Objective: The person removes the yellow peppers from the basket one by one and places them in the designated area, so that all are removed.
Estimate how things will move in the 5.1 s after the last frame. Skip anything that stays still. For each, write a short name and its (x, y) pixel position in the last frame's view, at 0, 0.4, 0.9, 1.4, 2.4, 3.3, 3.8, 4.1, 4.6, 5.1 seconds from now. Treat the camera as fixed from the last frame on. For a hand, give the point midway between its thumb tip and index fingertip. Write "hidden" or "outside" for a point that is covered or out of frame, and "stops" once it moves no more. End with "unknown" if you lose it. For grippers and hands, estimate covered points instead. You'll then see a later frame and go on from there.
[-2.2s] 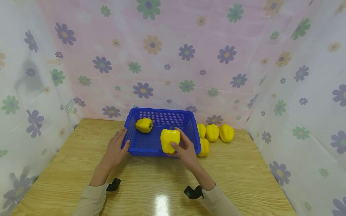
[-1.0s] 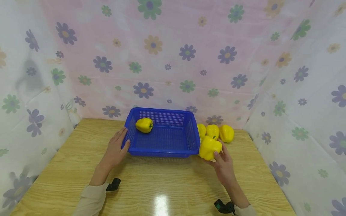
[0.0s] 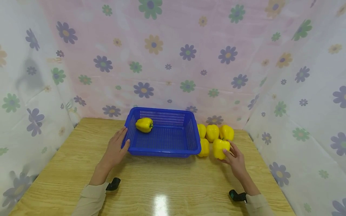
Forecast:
right hand: (229, 145) (226, 143) (225, 142) (223, 140) (224, 145) (223, 144) (211, 142) (194, 136) (168, 124) (152, 116)

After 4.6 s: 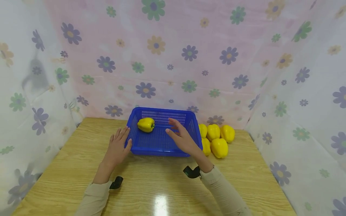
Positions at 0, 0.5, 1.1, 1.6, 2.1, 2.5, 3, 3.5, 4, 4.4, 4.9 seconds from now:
yellow bell pepper: (146, 125) (146, 125) (146, 125) (146, 126) (144, 133) (142, 139) (144, 141) stops
right hand: (170, 124) (155, 115) (158, 119) (155, 122) (152, 123) (151, 129) (146, 136) (147, 139) stops

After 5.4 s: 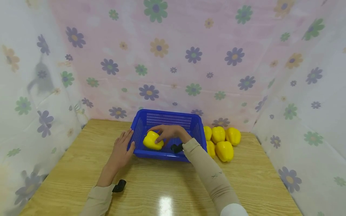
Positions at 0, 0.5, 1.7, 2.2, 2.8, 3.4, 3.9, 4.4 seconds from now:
yellow bell pepper: (153, 141) (158, 134) (172, 140) (181, 149) (197, 160) (217, 172) (231, 169) (241, 163)
right hand: (154, 138) (160, 131) (177, 136) (188, 145) (204, 158) (224, 170) (239, 168) (250, 160)

